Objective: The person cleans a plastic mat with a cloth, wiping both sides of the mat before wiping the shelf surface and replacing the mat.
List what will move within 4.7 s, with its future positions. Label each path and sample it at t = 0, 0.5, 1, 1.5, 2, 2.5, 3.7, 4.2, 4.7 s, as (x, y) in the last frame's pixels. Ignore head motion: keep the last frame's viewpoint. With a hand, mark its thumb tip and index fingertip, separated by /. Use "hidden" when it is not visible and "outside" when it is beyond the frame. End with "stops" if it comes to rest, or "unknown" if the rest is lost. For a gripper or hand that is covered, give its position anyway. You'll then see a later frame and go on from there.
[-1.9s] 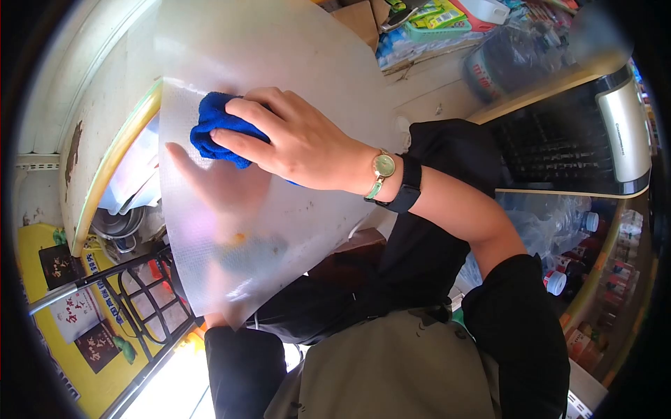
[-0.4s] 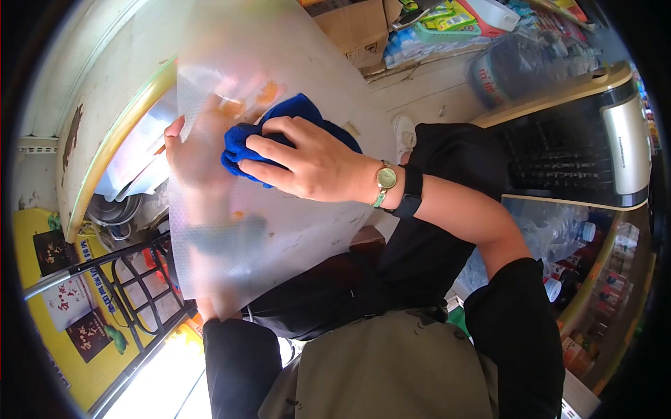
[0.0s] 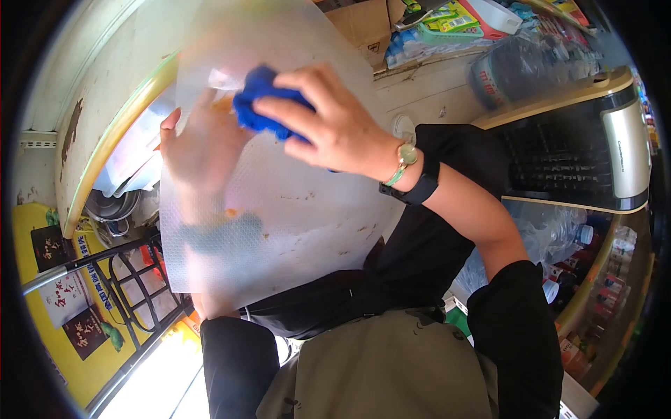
translucent plastic mat: (273, 136) (265, 140) (270, 147) (265, 132) (264, 131) (251, 125) (297, 102) (210, 73) (192, 115)
blue cloth: (267, 103) (286, 88) (299, 96) (299, 76) (261, 102) (298, 82) (258, 122) (161, 130) (140, 150)
left hand: (168, 114)/(225, 72) (172, 113)/(237, 71) (217, 52)/(263, 27) (185, 123)/(242, 64) (196, 106)/(235, 72) (193, 118)/(215, 86) (202, 122)/(243, 95) (139, 135)/(158, 90) (156, 148)/(155, 116)
right hand: (287, 138)/(263, 113) (287, 108)/(275, 71) (284, 101)/(293, 50) (290, 87)/(292, 46) (271, 139)/(260, 91) (289, 91)/(301, 40) (273, 162)/(260, 150) (190, 135)/(163, 146) (157, 149)/(146, 163)

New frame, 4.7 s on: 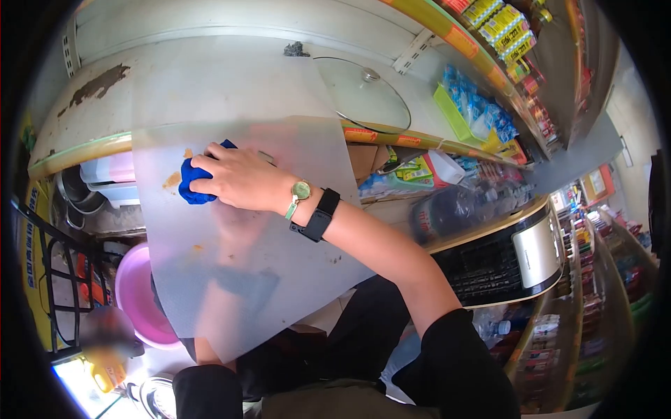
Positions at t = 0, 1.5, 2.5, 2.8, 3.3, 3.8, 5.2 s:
translucent plastic mat: (246, 178) (228, 176) (223, 185) (223, 187) (222, 190) (222, 187) (210, 191)
blue cloth: (201, 176) (231, 162) (209, 192) (243, 153) (223, 161) (241, 161) (354, 184)
left hand: (198, 182)/(216, 157) (188, 172)/(229, 144) (203, 188)/(218, 165) (193, 179)/(233, 154) (193, 179)/(225, 156) (190, 180)/(232, 157) (179, 175)/(219, 146)
right hand: (217, 187)/(199, 190) (251, 183)/(229, 170) (231, 210)/(209, 199) (251, 170)/(234, 154) (232, 179)/(215, 166) (251, 179)/(235, 167) (370, 162)/(356, 136)

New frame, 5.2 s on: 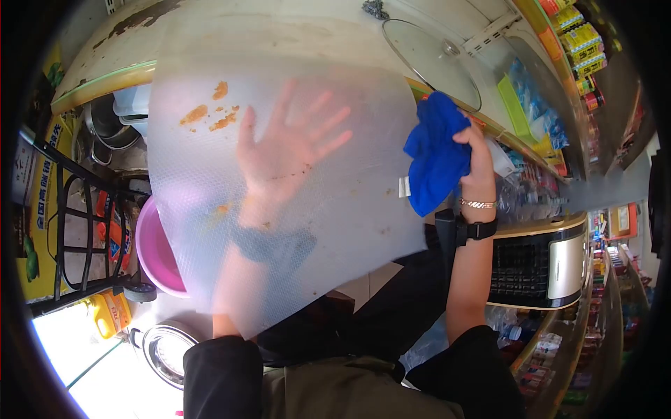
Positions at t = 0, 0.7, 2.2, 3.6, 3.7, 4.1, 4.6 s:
translucent plastic mat: (281, 128) (277, 128) (269, 143) (261, 147) (262, 148) (273, 152) (278, 149)
blue cloth: (435, 152) (394, 184) (398, 221) (306, 201) (301, 211) (325, 154) (316, 162)
left hand: (247, 104)/(299, 80) (253, 101)/(299, 82) (291, 112)/(339, 99) (298, 120)/(348, 107) (300, 120)/(348, 108) (309, 128)/(353, 113) (327, 133)/(345, 129)
right hand: (457, 134)/(444, 104) (403, 174)/(391, 151) (405, 200)/(400, 187) (310, 225)/(303, 208) (306, 238)/(297, 230) (326, 179)/(320, 163) (323, 187)/(314, 171)

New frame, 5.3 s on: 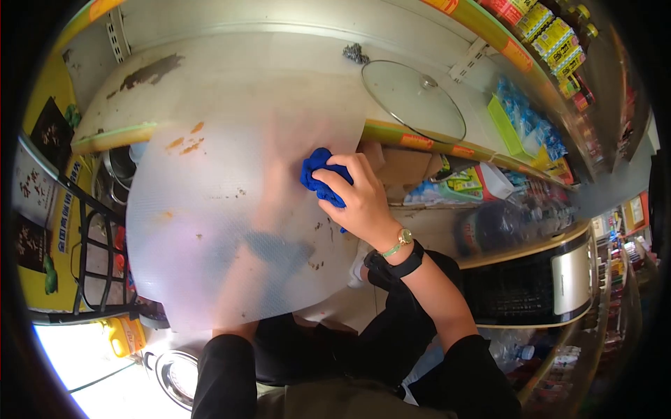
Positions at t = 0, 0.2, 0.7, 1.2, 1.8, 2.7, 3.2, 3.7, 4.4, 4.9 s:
translucent plastic mat: (252, 157) (256, 148) (256, 147) (251, 148) (256, 151) (260, 151) (263, 153) (265, 149) (261, 135) (281, 104)
blue cloth: (325, 176) (317, 148) (302, 138) (291, 142) (308, 128) (311, 125) (334, 117) (346, 123) (361, 169) (362, 123)
left hand: (300, 140)/(299, 117) (296, 132)/(310, 118) (281, 131)/(320, 118) (307, 141)/(300, 133) (270, 136)/(311, 126) (290, 139)/(327, 131) (294, 138)/(340, 135) (299, 136)/(344, 136) (307, 141)/(335, 143) (325, 190)/(329, 184)
right hand: (325, 197)/(318, 176) (319, 172)/(313, 150) (307, 157)/(304, 143) (302, 159)/(297, 145) (309, 147)/(308, 135) (313, 148)/(309, 131) (331, 130)/(330, 120) (345, 127)/(347, 111) (361, 155)/(345, 149) (371, 102)/(364, 100)

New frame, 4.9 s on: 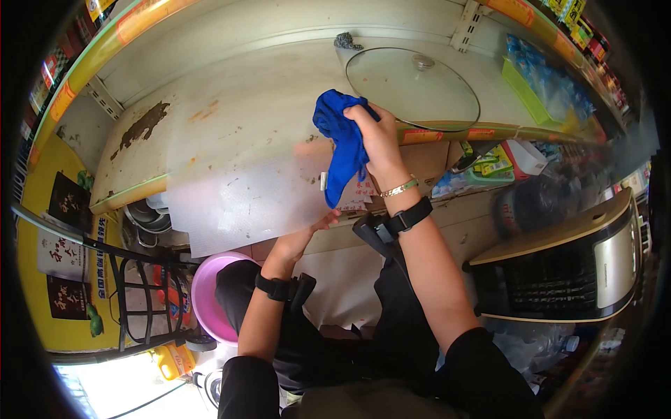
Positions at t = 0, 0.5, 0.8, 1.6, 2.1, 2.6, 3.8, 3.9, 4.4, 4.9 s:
translucent plastic mat: (262, 131) (261, 132) (260, 133) (252, 138) (252, 138) (252, 138) (261, 142) (256, 144) (239, 153) (255, 163)
blue cloth: (343, 136) (351, 142) (364, 150) (290, 236) (270, 262) (378, 146) (362, 159) (351, 158) (261, 177) (293, 192)
left hand: (325, 213)/(331, 204) (308, 195)/(321, 201) (335, 213)/(343, 217) (292, 229)/(330, 207) (272, 211)/(322, 190) (271, 207)/(317, 211) (266, 213)/(280, 241) (267, 215)/(282, 246) (276, 226)/(291, 258) (294, 242)/(306, 272)
right hand: (346, 110)/(340, 109) (351, 122)/(355, 107) (365, 129)/(364, 116) (302, 247)/(285, 234) (286, 271)/(272, 263) (369, 142)/(376, 120) (358, 154)/(357, 134) (342, 153)/(339, 131) (273, 187)/(256, 170) (311, 201)/(287, 188)

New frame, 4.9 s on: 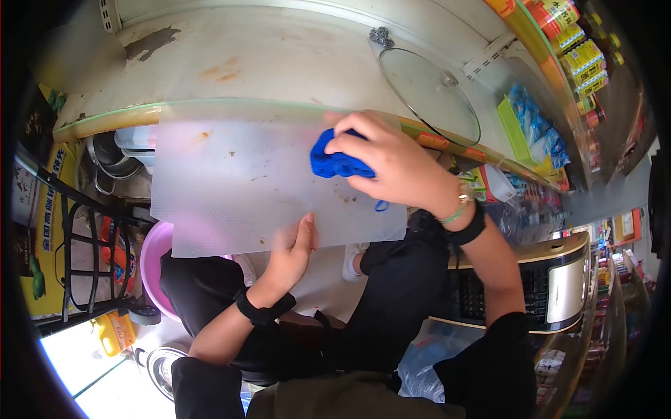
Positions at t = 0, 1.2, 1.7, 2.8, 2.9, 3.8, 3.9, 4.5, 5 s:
translucent plastic mat: (278, 117) (277, 118) (273, 115) (281, 121) (280, 123) (287, 138) (286, 138) (281, 141) (278, 141)
blue cloth: (338, 157) (301, 115) (316, 86) (312, 119) (313, 125) (357, 112) (358, 116) (354, 112) (358, 106)
left hand: (309, 213)/(311, 247) (298, 215)/(299, 244) (306, 218)/(306, 246) (269, 164)/(294, 160) (277, 152)/(302, 152) (284, 131)/(323, 120) (280, 133)/(319, 121) (274, 136)/(320, 127) (260, 140)/(310, 127)
right hand: (352, 172)/(335, 152) (314, 128)/(293, 113) (326, 95)/(306, 75) (310, 127)/(305, 104) (312, 135)/(308, 109) (346, 133)/(345, 113) (347, 135)/(350, 115) (345, 126)/(345, 115) (350, 122)/(352, 109)

